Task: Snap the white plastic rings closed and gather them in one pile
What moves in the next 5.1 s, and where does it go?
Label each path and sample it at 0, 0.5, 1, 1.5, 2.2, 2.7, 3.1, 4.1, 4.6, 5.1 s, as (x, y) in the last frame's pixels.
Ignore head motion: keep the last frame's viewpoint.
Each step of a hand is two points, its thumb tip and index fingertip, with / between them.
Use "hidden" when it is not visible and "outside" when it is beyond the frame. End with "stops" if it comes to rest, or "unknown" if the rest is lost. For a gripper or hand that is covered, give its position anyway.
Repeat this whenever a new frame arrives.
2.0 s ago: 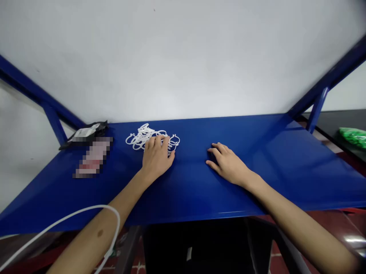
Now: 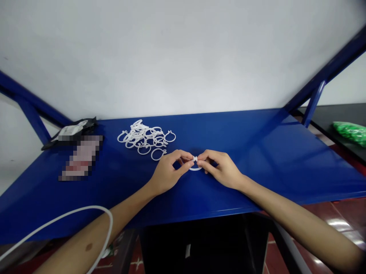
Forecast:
white plastic ring: (196, 164) (195, 168) (210, 149) (227, 138) stops
white plastic ring: (170, 137) (170, 137) (179, 145) (190, 155) (196, 163) (198, 168) (198, 174) (223, 152) (236, 140) (236, 140)
white plastic ring: hidden hidden hidden hidden hidden hidden hidden (166, 142) (197, 165) (196, 169)
left hand: (192, 161)/(193, 160) (192, 164)/(194, 169) (178, 147)/(178, 137) (188, 158)/(190, 160) (191, 161)/(192, 159) (193, 165)/(193, 167) (193, 170)/(191, 174) (168, 143)/(169, 144) (192, 166)/(194, 166) (192, 167)/(196, 169)
right hand: (198, 162)/(197, 164) (197, 169)/(197, 171) (210, 145)/(210, 147) (219, 139)/(222, 138) (199, 161)/(198, 161) (198, 167)/(196, 169) (197, 172)/(196, 176) (217, 142)/(218, 141) (199, 165)/(199, 165) (197, 169)/(197, 172)

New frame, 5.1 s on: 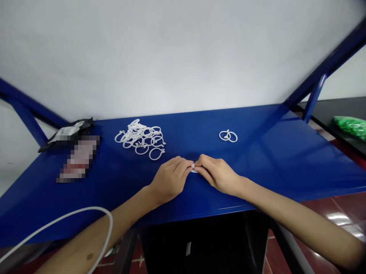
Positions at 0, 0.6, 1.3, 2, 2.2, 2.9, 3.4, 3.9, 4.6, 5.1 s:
white plastic ring: (194, 168) (225, 134) (227, 135) (227, 135) (227, 135) hidden hidden hidden hidden hidden
white plastic ring: hidden hidden (193, 162) (194, 171) (195, 173) (223, 134) stops
white plastic ring: (156, 154) (156, 154) (156, 154) (156, 154) (156, 154) (177, 158) (194, 161) (193, 161) (194, 159) (227, 137)
left hand: (191, 166)/(194, 168) (163, 144)/(165, 141) (187, 161)/(187, 162) (191, 169)/(194, 173) (192, 170)/(195, 171) (170, 153)/(163, 147) (191, 166)/(195, 167) (189, 162)/(191, 158) (187, 158)/(187, 155) (155, 143)/(157, 141)
right hand: (196, 168)/(195, 171) (221, 135)/(223, 135) (198, 165)/(194, 159) (196, 175)/(196, 176) (196, 175)/(197, 177) (220, 137)/(222, 137) (198, 166)/(191, 158) (196, 164)/(193, 163) (198, 161)/(194, 160) (222, 136)/(223, 133)

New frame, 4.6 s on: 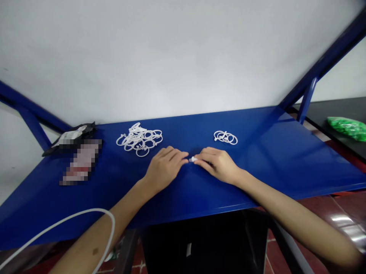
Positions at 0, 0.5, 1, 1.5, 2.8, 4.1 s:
white plastic ring: (193, 160) (225, 139) hidden hidden hidden hidden
white plastic ring: hidden hidden (173, 151) (186, 163) (190, 172) hidden
left hand: (186, 159)/(187, 157) (155, 146)/(157, 144) (170, 147)/(172, 144) (188, 165)/(189, 157) (190, 168)/(188, 176) (182, 159)/(182, 159)
right hand: (196, 162)/(193, 161) (219, 138)/(221, 135) (201, 156)/(199, 152) (194, 167)/(195, 167) (194, 174)/(193, 178) (198, 161)/(193, 153)

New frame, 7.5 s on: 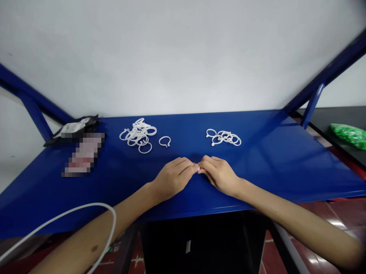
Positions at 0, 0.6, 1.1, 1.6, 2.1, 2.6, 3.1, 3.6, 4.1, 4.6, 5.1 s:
white plastic ring: (198, 167) (214, 141) (210, 145) (210, 144) (210, 144) (210, 144) (210, 144) hidden hidden hidden hidden
white plastic ring: (165, 141) (172, 144) (178, 147) (196, 163) (196, 166) (198, 166) (198, 166) (212, 139) hidden hidden hidden
white plastic ring: (145, 148) (145, 148) (145, 148) (145, 148) (145, 148) (145, 148) (145, 148) (167, 150) (191, 153) (195, 157) (195, 166)
left hand: (195, 170)/(197, 173) (171, 149)/(178, 140) (177, 152)/(179, 153) (191, 160)/(193, 162) (192, 166)/(194, 169) (193, 168)/(195, 169) (194, 169)/(194, 170) (170, 144)/(163, 141) (190, 162)/(193, 162) (192, 160)/(192, 158) (192, 162)/(192, 168)
right hand: (199, 169)/(198, 172) (213, 142)/(209, 141) (210, 147)/(206, 143) (198, 164)/(197, 165) (196, 169)/(198, 171) (198, 167)/(199, 171) (198, 167)/(199, 172) (209, 144)/(208, 144) (199, 159)/(196, 153) (199, 158)/(197, 159) (198, 167)/(196, 168)

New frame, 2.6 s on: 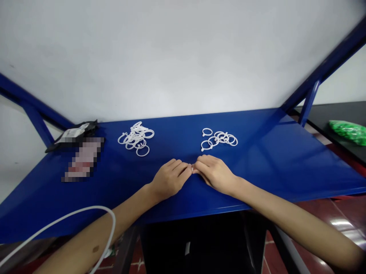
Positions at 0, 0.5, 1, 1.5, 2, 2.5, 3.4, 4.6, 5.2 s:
white plastic ring: (193, 167) (193, 168) (207, 140) hidden hidden hidden hidden hidden hidden
white plastic ring: (142, 150) (142, 150) (163, 152) (187, 155) (190, 159) (191, 167) (217, 142) (221, 145) (221, 145)
left hand: (189, 169)/(191, 170) (190, 170)/(191, 171) (167, 146)/(160, 143) (186, 163)/(190, 163) (188, 161)/(188, 159) (188, 163)/(188, 169) (154, 137)/(154, 139) (189, 164)/(189, 164) (188, 160)/(187, 158)
right hand: (194, 168)/(196, 172) (194, 168)/(196, 173) (205, 145)/(205, 145) (195, 160)/(192, 155) (196, 159)/(194, 161) (194, 168)/(193, 169) (210, 143)/(209, 139) (194, 166)/(193, 167) (194, 165)/(193, 166)

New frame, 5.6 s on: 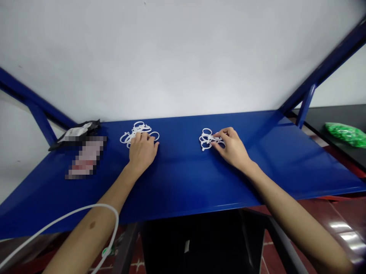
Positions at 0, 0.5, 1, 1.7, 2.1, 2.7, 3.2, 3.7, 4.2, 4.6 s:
white plastic ring: (154, 137) (195, 160) (191, 160) (193, 168) (196, 152) (215, 138) hidden hidden hidden hidden
white plastic ring: hidden hidden hidden hidden hidden hidden (166, 140) (193, 163) (194, 163) (194, 168)
left hand: (160, 139)/(156, 140) (189, 165)/(191, 165) (190, 163)/(189, 162) (193, 169)/(190, 176) (180, 151)/(180, 146) (147, 130)/(148, 131) (166, 136)/(164, 139) (191, 161)/(190, 164) (191, 160)/(192, 160) (193, 166)/(193, 172)
right hand: (213, 141)/(213, 136) (197, 160)/(194, 155) (196, 163)/(189, 160) (194, 172)/(198, 175) (199, 155)/(200, 155) (212, 143)/(212, 140) (202, 151)/(200, 147) (195, 162)/(195, 162) (195, 162)/(194, 163) (196, 171)/(197, 173)

